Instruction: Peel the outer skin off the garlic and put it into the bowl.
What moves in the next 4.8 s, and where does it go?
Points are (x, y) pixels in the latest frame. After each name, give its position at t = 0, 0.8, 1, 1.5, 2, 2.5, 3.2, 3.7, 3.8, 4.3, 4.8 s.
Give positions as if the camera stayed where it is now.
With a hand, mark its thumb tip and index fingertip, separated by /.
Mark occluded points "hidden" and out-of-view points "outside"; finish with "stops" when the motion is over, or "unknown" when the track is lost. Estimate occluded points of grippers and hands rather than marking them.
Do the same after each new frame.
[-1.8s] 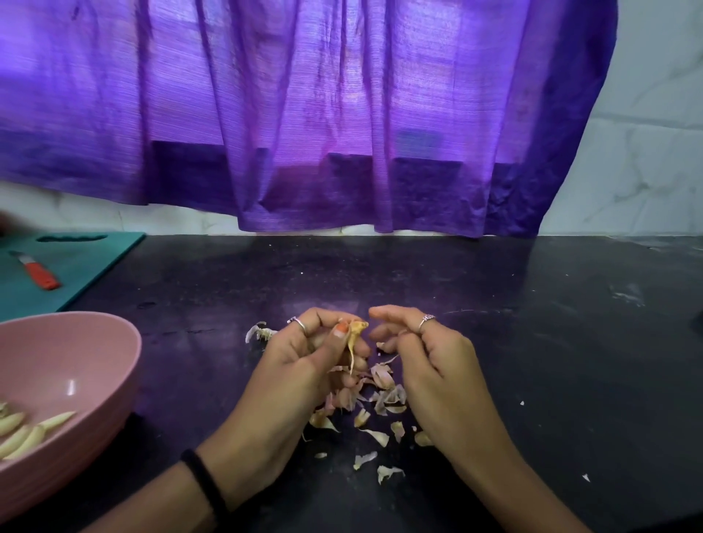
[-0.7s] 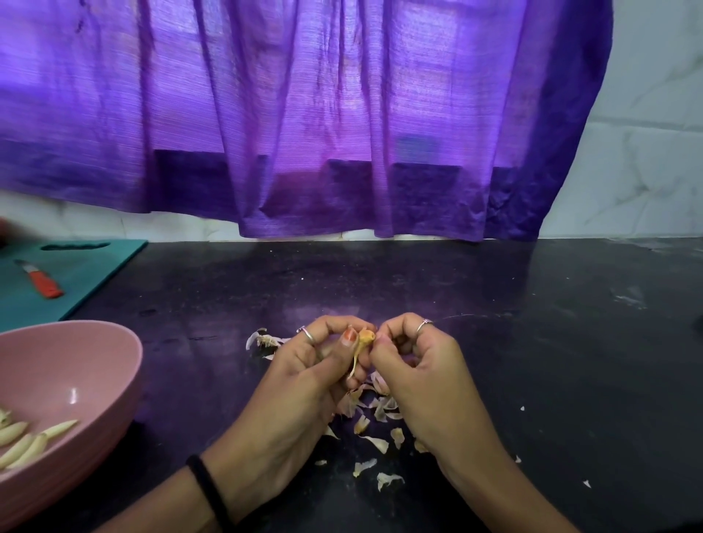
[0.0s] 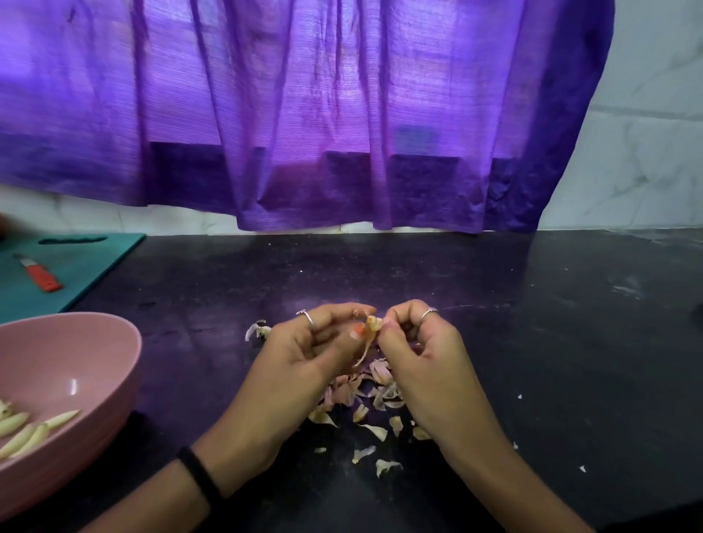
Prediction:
garlic clove: (372, 325) (348, 317) (322, 302) (332, 310) (359, 326) (363, 327) (364, 326) (355, 315) (354, 317) (365, 325) (347, 318)
left hand: (369, 332)/(384, 313) (354, 324)/(360, 310) (328, 303)/(332, 293) (337, 316)/(339, 303) (369, 343)/(363, 322) (363, 337)/(364, 319) (367, 329)/(373, 321) (354, 325)/(362, 314) (356, 326)/(364, 314) (367, 329)/(377, 327) (348, 319)/(364, 315)
right hand: (373, 319)/(371, 336) (375, 330)/(386, 353) (392, 319)/(382, 334) (375, 327)/(381, 343) (368, 324)/(358, 321) (372, 326)/(369, 324) (367, 326)/(371, 339) (352, 322)/(352, 313) (357, 324)/(354, 320) (365, 330)/(370, 337) (358, 344)/(357, 344)

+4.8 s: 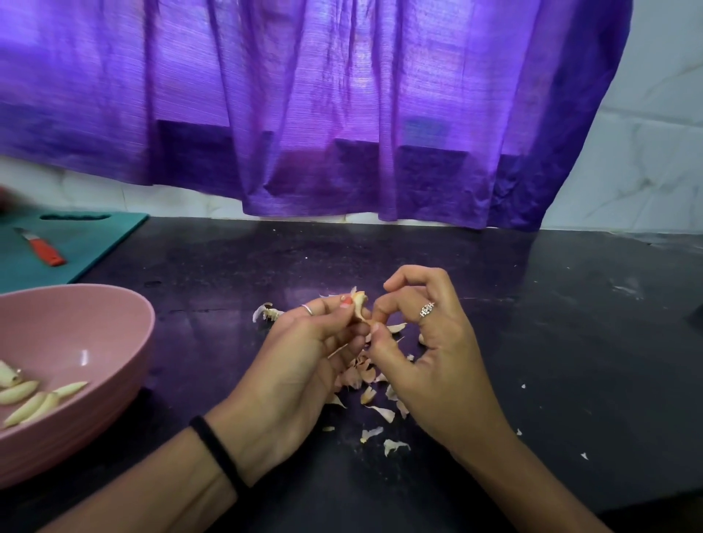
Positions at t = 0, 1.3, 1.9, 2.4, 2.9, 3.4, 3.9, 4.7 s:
garlic clove: (358, 301) (364, 312) (374, 313) (382, 312) (377, 319) (353, 295) (336, 282) (364, 306)
left hand: (359, 303)/(374, 300) (355, 298)/(370, 306) (364, 306)/(375, 286) (380, 311)/(400, 296) (376, 326)/(399, 316) (362, 305)/(370, 288) (344, 291)/(350, 273) (369, 319)/(383, 296)
right hand: (369, 327)/(368, 327) (366, 313)/(361, 315) (383, 306)/(376, 316) (383, 304)/(376, 316) (384, 312)/(383, 325) (398, 315)/(396, 331) (397, 313)/(391, 297) (369, 309)/(367, 313)

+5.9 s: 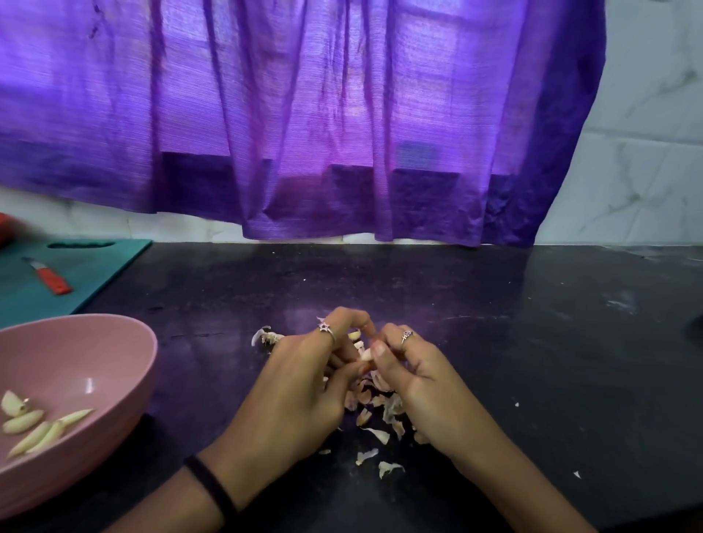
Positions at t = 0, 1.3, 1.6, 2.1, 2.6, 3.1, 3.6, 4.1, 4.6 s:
garlic clove: (367, 354) (376, 349) (375, 355) (378, 349) (373, 344) (267, 297) (177, 357) (76, 424) (76, 424)
left hand: (360, 359)/(380, 331) (362, 357)/(379, 328) (362, 347)/(371, 321) (333, 342)/(347, 310) (376, 357)/(383, 336) (263, 309)/(267, 297) (87, 318)/(128, 292) (290, 325)/(307, 316) (309, 324)/(326, 316)
right hand: (367, 342)/(368, 372) (367, 342)/(364, 367) (372, 355)/(361, 373) (370, 344)/(362, 361) (372, 342)/(360, 357) (381, 325)/(355, 351) (387, 330)/(365, 354) (416, 315)/(404, 324) (406, 334)/(390, 330)

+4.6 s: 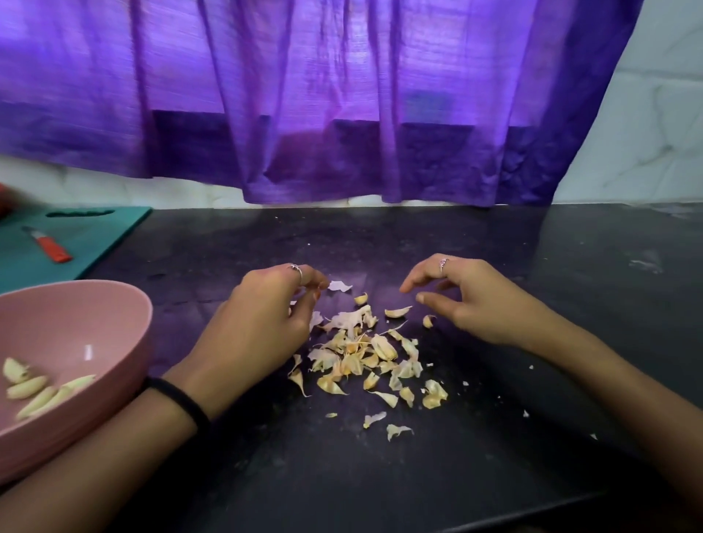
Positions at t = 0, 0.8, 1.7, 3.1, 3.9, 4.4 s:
garlic clove: hidden hidden (353, 326) (351, 293) (342, 289) (340, 282)
left hand: (313, 287)/(331, 279) (299, 287)/(323, 281) (313, 302)/(310, 307) (306, 311)/(331, 283) (348, 303)/(347, 284) (341, 286)/(350, 273)
right hand: (415, 297)/(398, 293) (369, 287)/(353, 284) (358, 322)/(342, 325) (357, 300)/(347, 289) (338, 304)/(339, 293) (344, 297)/(337, 285)

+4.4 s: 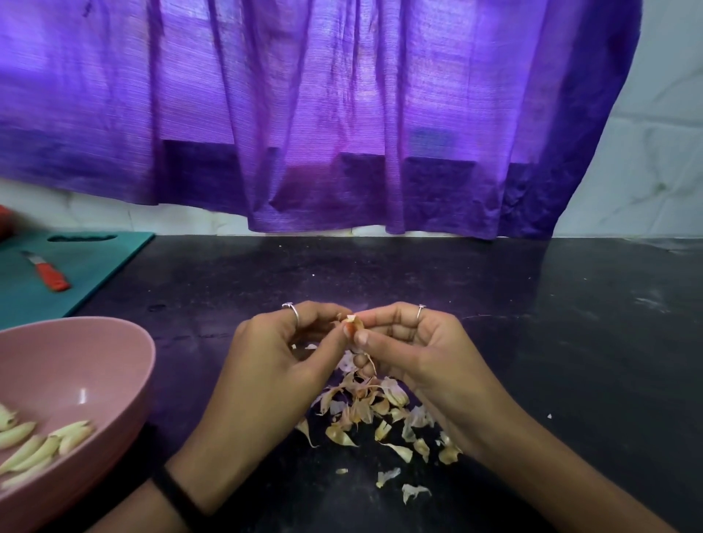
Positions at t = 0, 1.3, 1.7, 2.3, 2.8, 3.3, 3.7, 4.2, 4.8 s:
garlic clove: (353, 324) (354, 332) (357, 337) (357, 341) (352, 341) (352, 351) (363, 356) stops
left hand: (353, 329)/(363, 316) (365, 340)/(363, 329) (361, 346)/(367, 335) (360, 351)/(368, 342) (358, 343)/(369, 340) (351, 355)/(372, 361) (365, 362)/(380, 374) (362, 360)/(386, 370) (363, 362)/(375, 376)
right hand: (356, 341)/(348, 327) (348, 344)/(349, 339) (347, 347)/(359, 344) (354, 356)/(360, 351) (355, 352)/(339, 321) (350, 361)/(342, 353) (364, 369)/(352, 365) (367, 386)/(341, 350) (366, 365)/(350, 349)

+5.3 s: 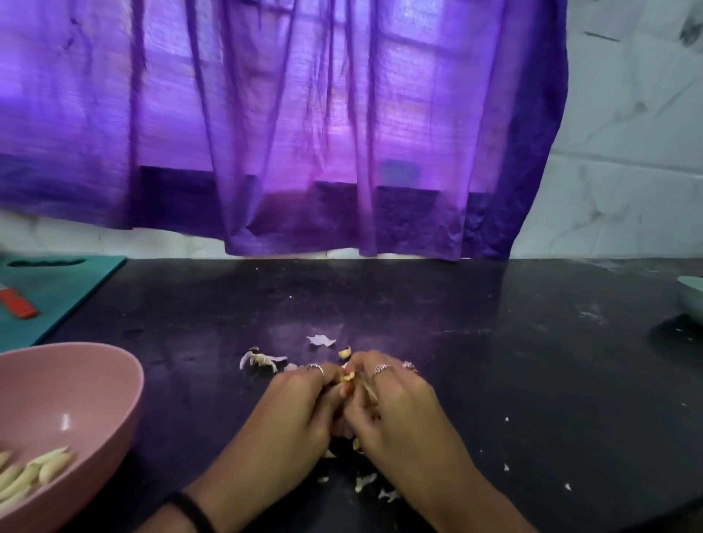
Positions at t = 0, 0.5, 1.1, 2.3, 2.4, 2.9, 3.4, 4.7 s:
garlic clove: (349, 377) (341, 373) (338, 370) (348, 363) (348, 363) (345, 364) (341, 359) (324, 372)
left hand: (351, 381)/(351, 407) (337, 372)/(340, 390) (338, 378)/(347, 375) (349, 366)/(362, 354) (350, 367)/(360, 356) (345, 367)/(356, 356) (341, 361)/(352, 347) (330, 368)/(342, 366)
right hand: (350, 387)/(342, 376) (365, 365)/(341, 353) (410, 365)/(377, 345) (346, 382)/(347, 330) (348, 381)/(350, 333) (346, 380)/(354, 320) (377, 351)/(350, 343) (427, 428)/(423, 424)

